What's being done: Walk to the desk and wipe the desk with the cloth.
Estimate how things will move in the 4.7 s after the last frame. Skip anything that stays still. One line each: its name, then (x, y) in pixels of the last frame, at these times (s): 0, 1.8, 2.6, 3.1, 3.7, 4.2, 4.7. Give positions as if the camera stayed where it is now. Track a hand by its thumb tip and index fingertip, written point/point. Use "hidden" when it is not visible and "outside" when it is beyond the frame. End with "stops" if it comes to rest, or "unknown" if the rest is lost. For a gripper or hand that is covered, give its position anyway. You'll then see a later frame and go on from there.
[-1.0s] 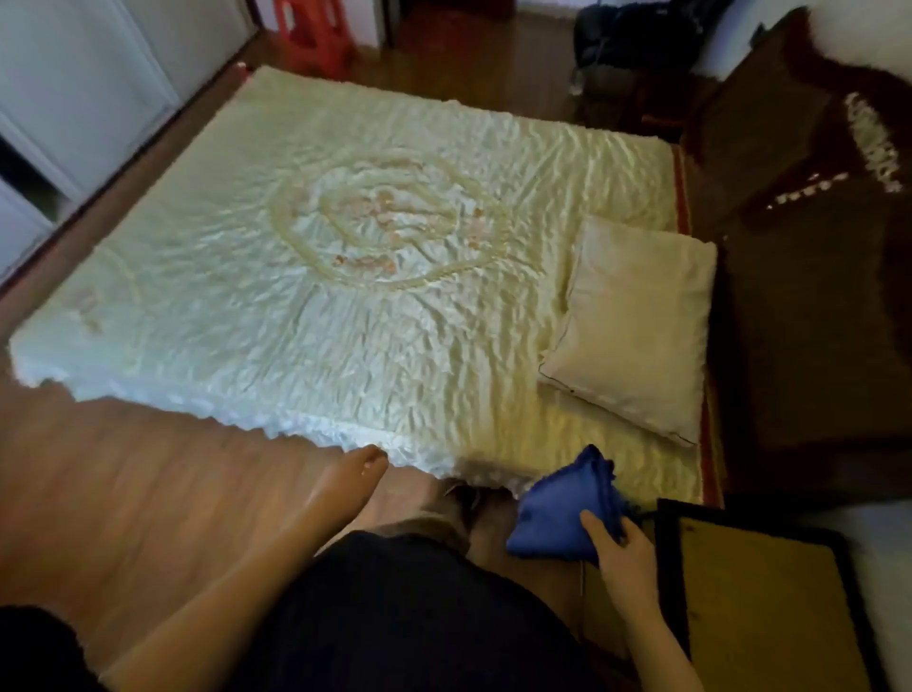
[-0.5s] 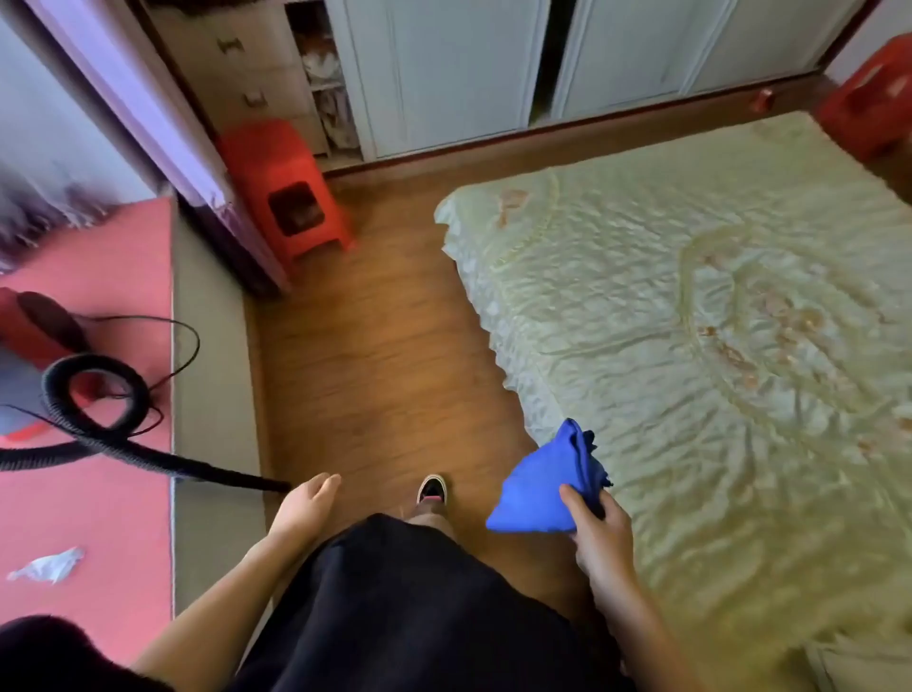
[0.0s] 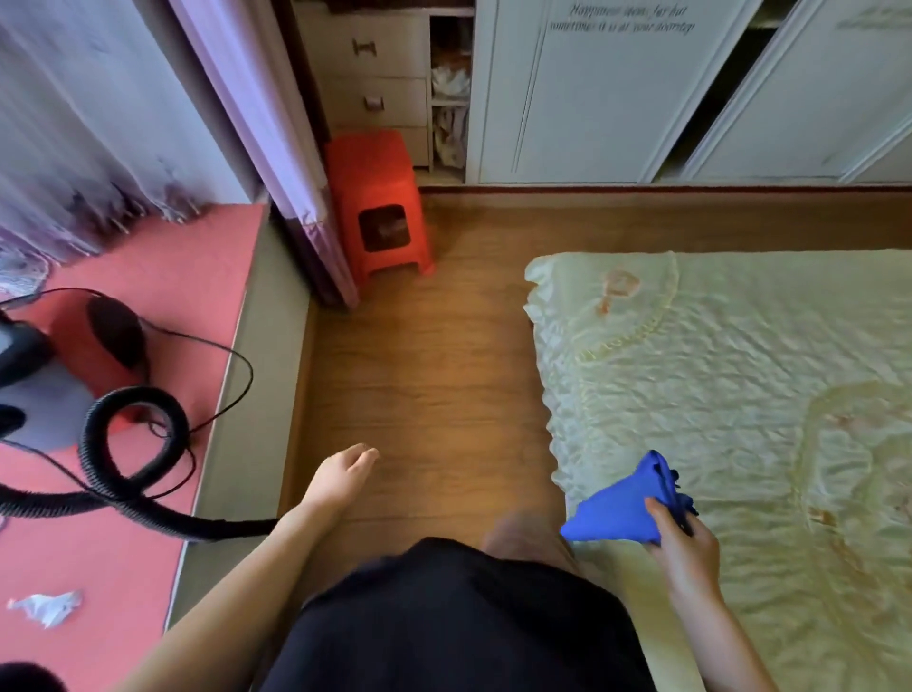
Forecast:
blue cloth: (630, 504) (711, 90) (899, 71) outside outside outside outside
left hand: (374, 448)/(377, 460) (605, 29)/(604, 40) (858, 3)/(854, 12) outside outside outside outside
right hand: (646, 505)/(647, 505) (720, 87)/(722, 90) (904, 72)/(902, 70) outside outside outside outside

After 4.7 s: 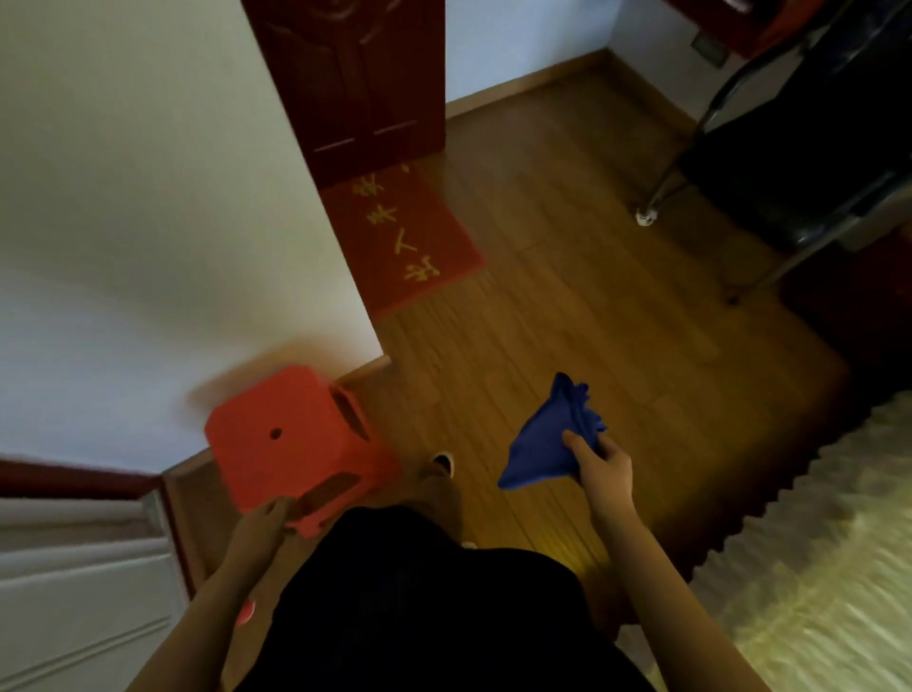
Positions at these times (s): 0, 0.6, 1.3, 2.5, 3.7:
blue cloth: (551, 437) (641, 262) (681, 75) outside outside
left hand: (285, 509)/(304, 518) (448, 195)/(457, 203) (483, 125)/(481, 141) outside outside
right hand: (567, 434)/(568, 429) (655, 258)/(658, 261) (692, 66)/(691, 78) outside outside

